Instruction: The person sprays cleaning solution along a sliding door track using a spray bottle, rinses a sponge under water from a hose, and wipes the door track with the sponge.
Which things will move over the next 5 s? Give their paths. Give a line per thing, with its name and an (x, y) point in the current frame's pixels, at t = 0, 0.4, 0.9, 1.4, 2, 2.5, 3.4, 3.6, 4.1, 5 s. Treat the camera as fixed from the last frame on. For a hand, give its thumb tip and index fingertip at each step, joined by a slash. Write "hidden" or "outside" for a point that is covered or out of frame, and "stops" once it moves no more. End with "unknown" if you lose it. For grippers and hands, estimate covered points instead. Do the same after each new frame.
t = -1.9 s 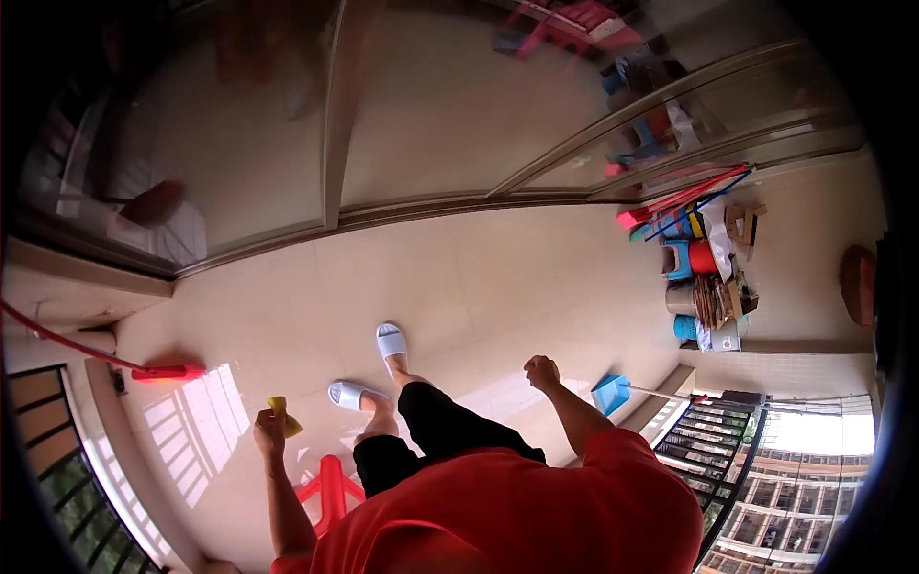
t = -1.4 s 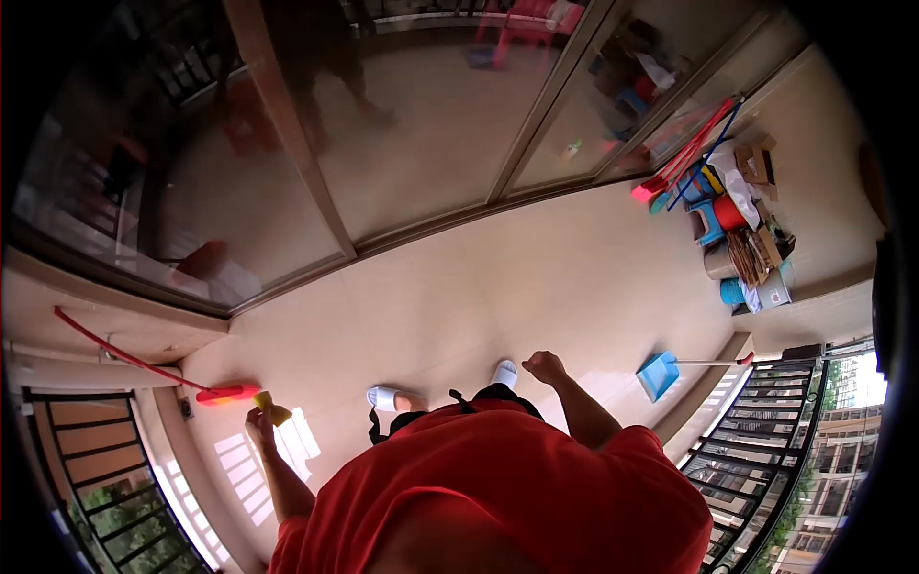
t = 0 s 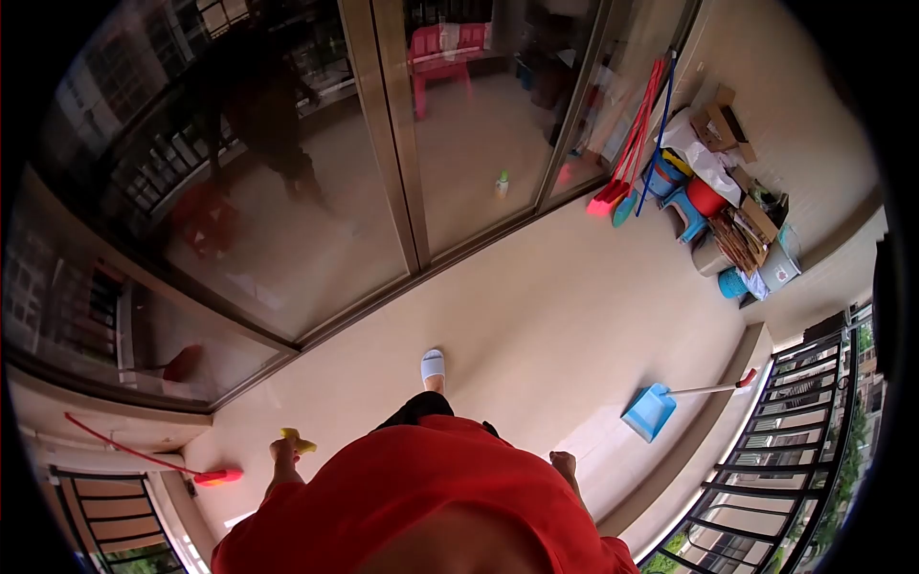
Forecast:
yellow sponge with green scouring side: (297, 442) (313, 316) (344, 313) (379, 306) (382, 290) (450, 286) (433, 256) (422, 140) (433, 87) (506, 74)
metal-framed sliding glass door panel: (491, 100) (491, 100) (491, 100) (491, 100) (491, 100) (491, 100) (450, 47) (453, 45) (468, 52) (535, 49)
left hand: (294, 434)/(293, 439) (312, 309)/(311, 314) (342, 304)/(339, 314) (372, 297)/(373, 306) (376, 284)/(374, 292) (445, 282)/(443, 291) (430, 253)/(428, 258) (423, 144)/(418, 144) (434, 92)/(431, 88) (507, 80)/(506, 74)
right hand: (550, 453)/(550, 455) (563, 321)/(562, 325) (590, 237)/(592, 237) (611, 103)/(612, 99) (599, 49)/(613, 52) (594, 44)/(608, 47) (452, 17)/outside (452, 19)/outside (460, 18)/outside (541, 72)/(531, 57)

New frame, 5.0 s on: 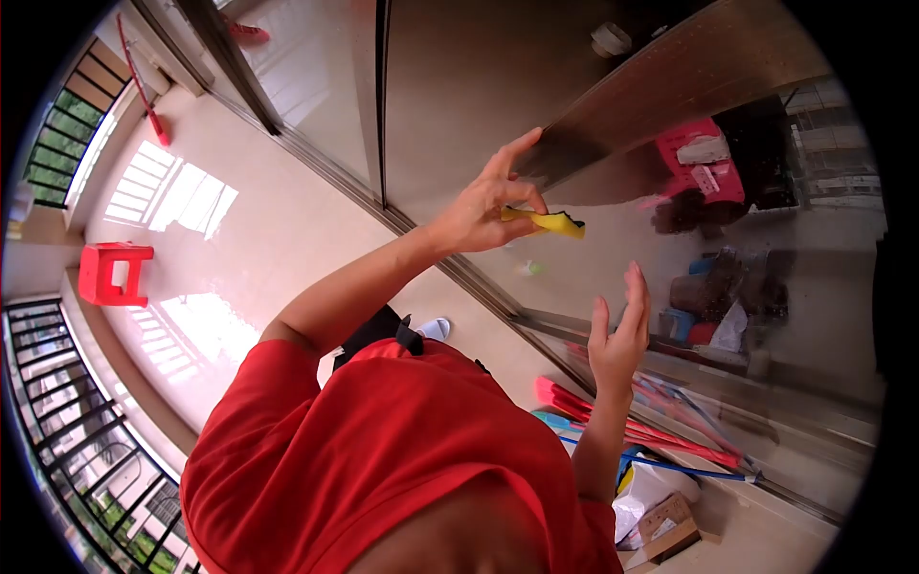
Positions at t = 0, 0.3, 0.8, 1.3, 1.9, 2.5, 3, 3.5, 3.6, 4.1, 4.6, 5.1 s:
yellow sponge with green scouring side: (547, 222) (582, 269) (394, 247) (319, 278) (336, 319) (344, 295) (344, 302) (306, 262) (285, 261) (166, 312) (124, 296) (84, 285)
spray bottle with green trigger head: (528, 268) (528, 268) (528, 268) (528, 268) (528, 268) (533, 272) (479, 226) (377, 243) (353, 244) (183, 227) (114, 221) (76, 208)
metal-framed sliding glass door panel: (711, 273) (673, 288) (616, 377) stops
left hand: (535, 228)/(543, 222) (571, 275)/(577, 267) (386, 251)/(391, 242) (319, 292)/(316, 283) (330, 316)/(334, 315) (339, 294)/(343, 291) (338, 301)/(339, 301) (299, 263)/(298, 262) (277, 263)/(276, 260) (158, 315)/(164, 312) (120, 302)/(126, 299) (82, 290)/(86, 288)
right hand: (604, 299)/(633, 270) (552, 327)/(563, 301) (435, 324)/(446, 312) (445, 241)/(452, 244) (530, 266)/(530, 285) (537, 266)/(539, 277) (481, 231)/(493, 229) (382, 241)/(386, 224) (354, 238)/(356, 222) (173, 227)/(175, 205) (101, 217)/(104, 202) (66, 202)/(70, 191)

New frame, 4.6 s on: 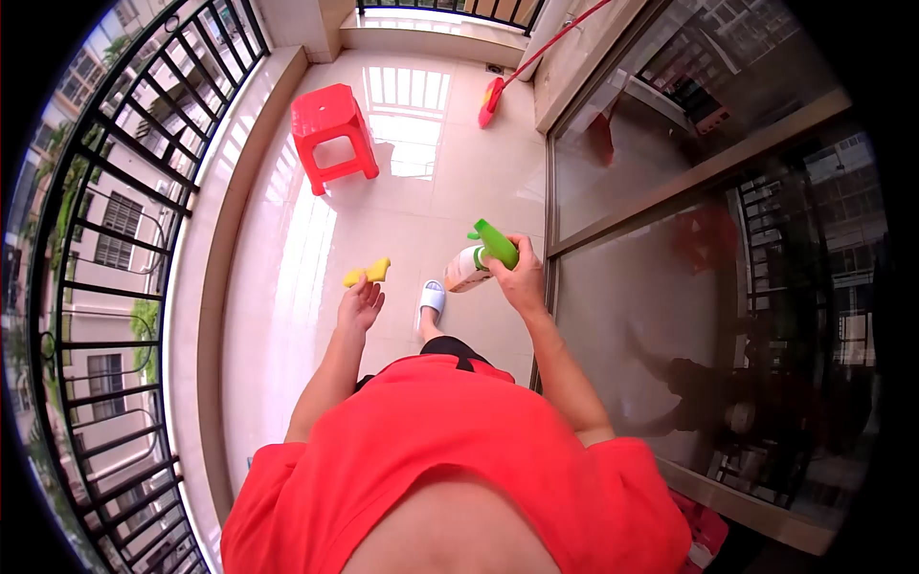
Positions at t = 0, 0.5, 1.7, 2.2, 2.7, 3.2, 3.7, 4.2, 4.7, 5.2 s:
yellow sponge with green scouring side: (368, 273) (330, 161) (503, 50) (516, 72) (507, 80) (506, 123) (500, 118) stops
spray bottle with green trigger head: (477, 258) (434, 112) (533, 21) (550, 52) (524, 122) (527, 182) (532, 158) (536, 147) stops
left hand: (360, 274)/(364, 275) (323, 160)/(328, 164) (513, 61)/(514, 66) (520, 68)/(514, 75) (509, 77)/(505, 81) (503, 119)/(506, 119) (499, 113)/(501, 114) stops
right hand: (489, 257)/(505, 243) (444, 98)/(457, 93) (519, 18)/(546, 14) (545, 47)/(560, 50) (540, 127)/(545, 137) (535, 179)/(544, 185) (534, 151)/(543, 154) (536, 141)/(544, 144) (539, 136)/(546, 139) (540, 134)/(545, 139)

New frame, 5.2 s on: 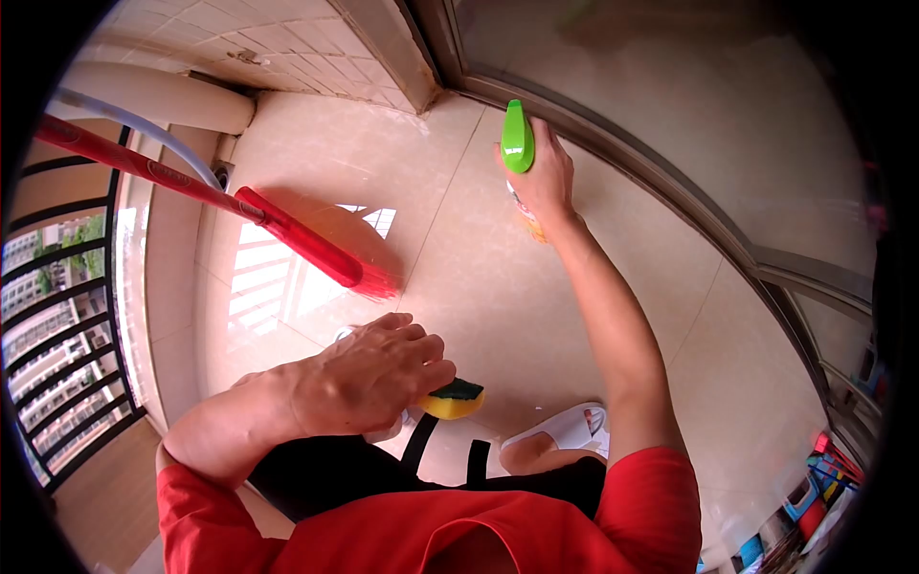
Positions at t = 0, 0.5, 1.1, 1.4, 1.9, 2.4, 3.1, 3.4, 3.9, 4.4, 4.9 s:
yellow sponge with green scouring side: (452, 399) (450, 400) (450, 403) (449, 405) (456, 407) (478, 404) (477, 378) (488, 368) (490, 368) (481, 371) (461, 401)
spray bottle with green trigger head: (521, 172) (506, 144) (509, 132) (535, 139) (589, 171) (653, 219) (709, 297) (722, 320) (724, 324) (661, 266) (500, 166)
left hand: (400, 404)/(427, 388) (390, 409)/(426, 389) (392, 411)/(426, 391) (398, 411)/(426, 393) (407, 417)/(432, 395) (446, 416)/(447, 391) (449, 381)/(464, 368) (465, 372)/(477, 357) (468, 372)/(476, 358) (451, 372)/(463, 363) (401, 407)/(434, 392)
right hand: (496, 142)/(526, 134) (490, 134)/(510, 118) (494, 125)/(518, 112) (521, 137)/(539, 125) (580, 168)/(592, 155) (643, 210)/(654, 201) (710, 276)/(724, 275) (733, 290)/(745, 294) (733, 294)/(746, 297) (650, 238)/(668, 225) (469, 132)/(493, 115)

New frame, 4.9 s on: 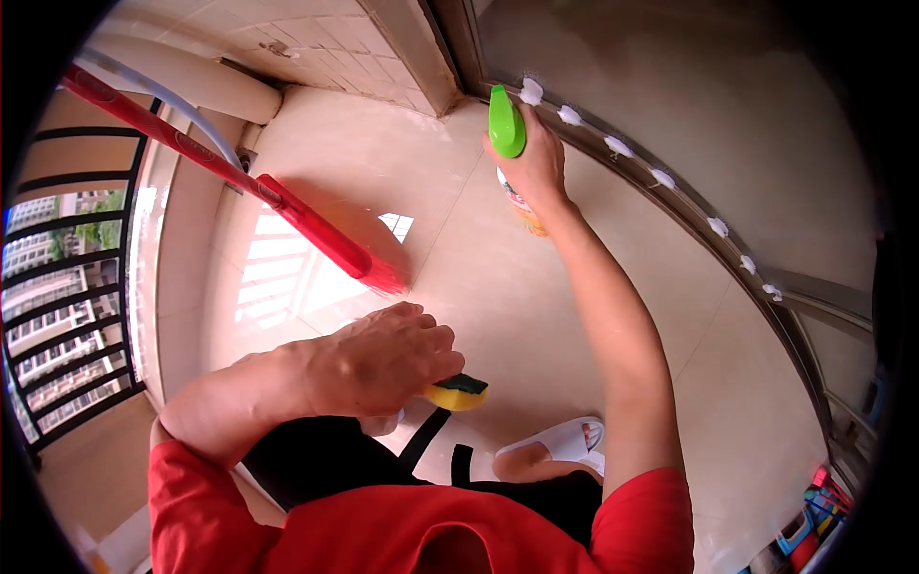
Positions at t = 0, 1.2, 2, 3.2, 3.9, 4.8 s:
yellow sponge with green scouring side: (455, 392) (462, 397) (460, 395) (492, 371) (532, 330) (681, 261)
spray bottle with green trigger head: (514, 169) (572, 199) (621, 207) (748, 396) (737, 426) (737, 426)
left hand: (395, 393)/(429, 379) (400, 404)/(433, 385) (423, 388)/(432, 379) (461, 368)/(479, 356) (510, 335)/(514, 318) (466, 333)/(481, 284)
right hand: (486, 134)/(509, 118) (551, 166)/(572, 158) (610, 197)/(627, 189) (778, 393)/(774, 396) (742, 429)/(730, 444) (695, 257)/(691, 252)

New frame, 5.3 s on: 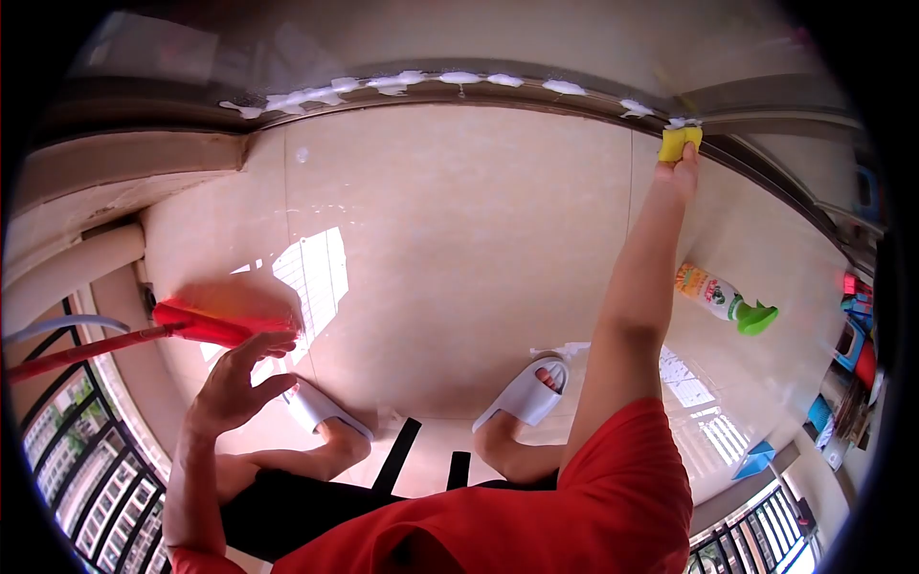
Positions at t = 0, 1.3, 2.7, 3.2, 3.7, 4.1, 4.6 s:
yellow sponge with green scouring side: (681, 143) (600, 106) (469, 82) (361, 90) (380, 88) (317, 98) (360, 149)
left hand: (294, 382)/(290, 338) (293, 388)/(291, 346) (272, 401)/(267, 359) (251, 410)/(246, 366) (235, 411)/(235, 363) (256, 399)/(263, 366) (284, 358)/(288, 335)
right hand: (691, 142)/(690, 140) (620, 100)/(618, 108) (495, 81)/(497, 87) (383, 85)/(390, 90) (397, 82)/(403, 89) (322, 89)/(331, 90) (363, 144)/(368, 142)

